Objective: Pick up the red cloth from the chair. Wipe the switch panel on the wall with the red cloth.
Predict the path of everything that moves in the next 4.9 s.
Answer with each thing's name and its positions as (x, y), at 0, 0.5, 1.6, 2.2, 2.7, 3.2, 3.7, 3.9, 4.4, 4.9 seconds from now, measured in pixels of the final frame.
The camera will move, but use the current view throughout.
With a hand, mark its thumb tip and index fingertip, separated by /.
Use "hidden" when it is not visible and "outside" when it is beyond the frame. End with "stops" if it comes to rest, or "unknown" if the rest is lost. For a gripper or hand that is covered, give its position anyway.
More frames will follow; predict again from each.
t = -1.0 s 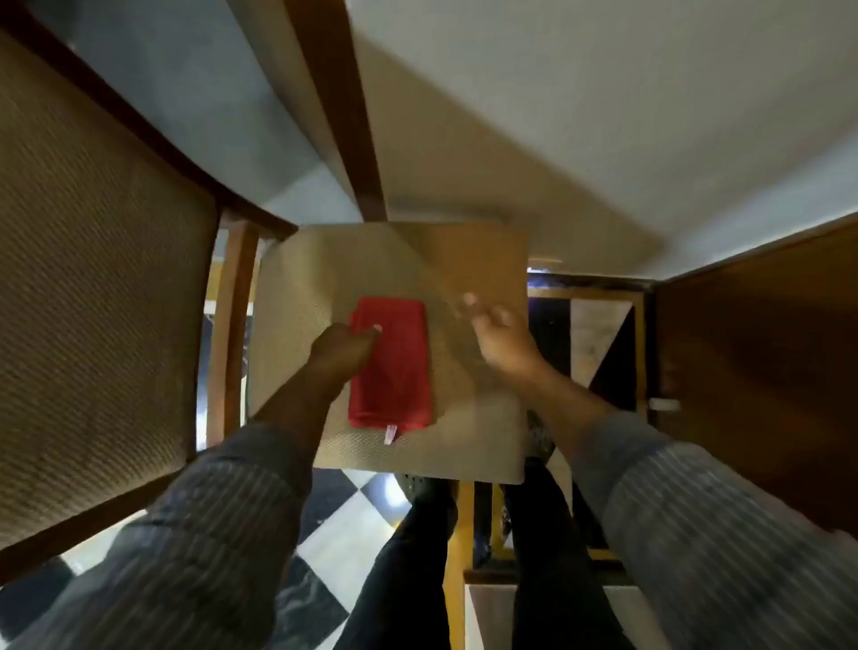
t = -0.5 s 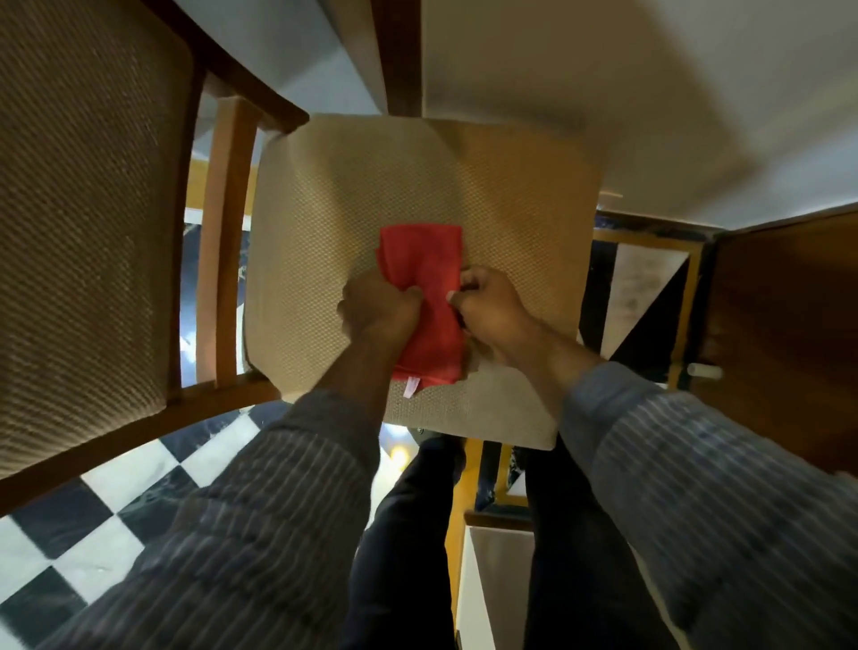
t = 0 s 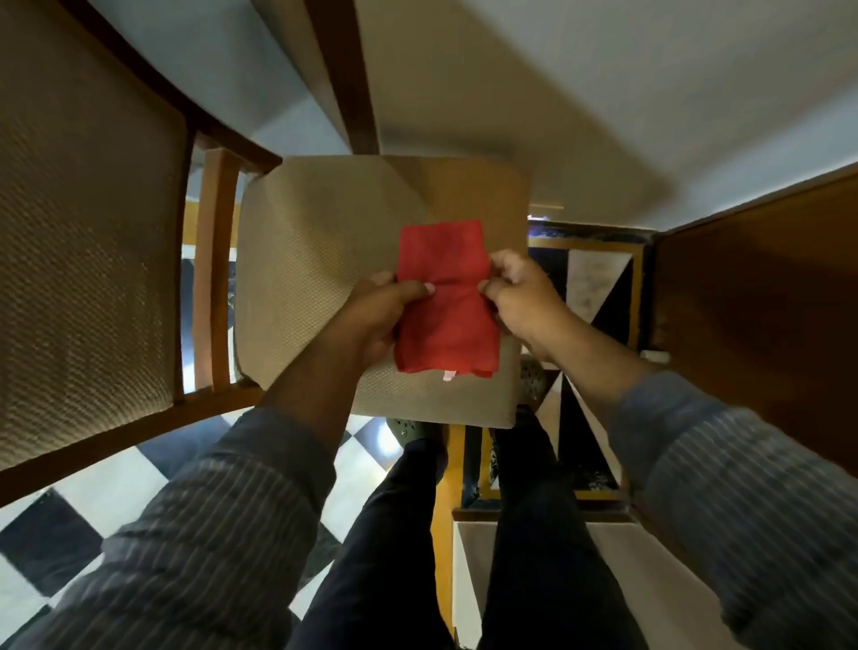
red cloth: (446, 298) (760, 169) hidden hidden hidden hidden hidden hidden hidden hidden
left hand: (432, 293)/(433, 280) (700, 149)/(707, 117) unknown
right hand: (481, 281)/(468, 268) (819, 158)/outside unknown

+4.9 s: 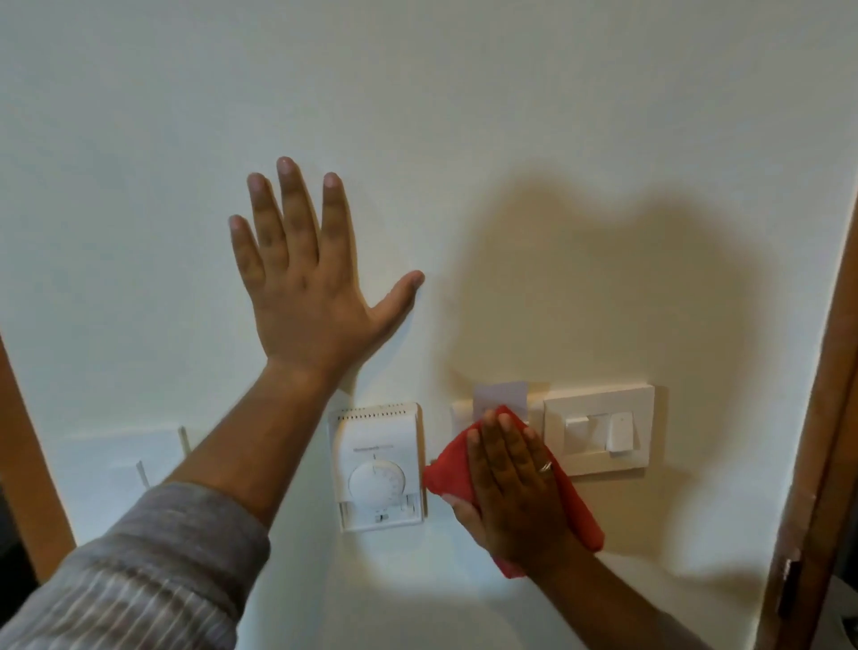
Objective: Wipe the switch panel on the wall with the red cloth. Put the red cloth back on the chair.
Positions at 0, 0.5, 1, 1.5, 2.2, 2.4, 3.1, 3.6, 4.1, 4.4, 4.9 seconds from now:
red cloth: (508, 488) (508, 494) (511, 497) (514, 495) (503, 495) (520, 490) (515, 497) (499, 506) (438, 629) outside outside
left hand: (412, 267)/(318, 176) (413, 264)/(316, 175) (412, 261)/(317, 174) (414, 263)/(316, 176) (414, 264)/(318, 177) (414, 265)/(318, 176) (414, 264)/(320, 175) (410, 264)/(322, 178) (345, 469)/(343, 464) (314, 585)/(365, 597) outside
right hand: (447, 484)/(476, 424) (451, 485)/(483, 431) (453, 495)/(471, 441) (457, 494)/(475, 442) (439, 492)/(467, 429) (461, 496)/(470, 435) (482, 493)/(494, 430) (497, 458)/(545, 428) (434, 509)/(450, 495) (373, 566)/(388, 553) outside

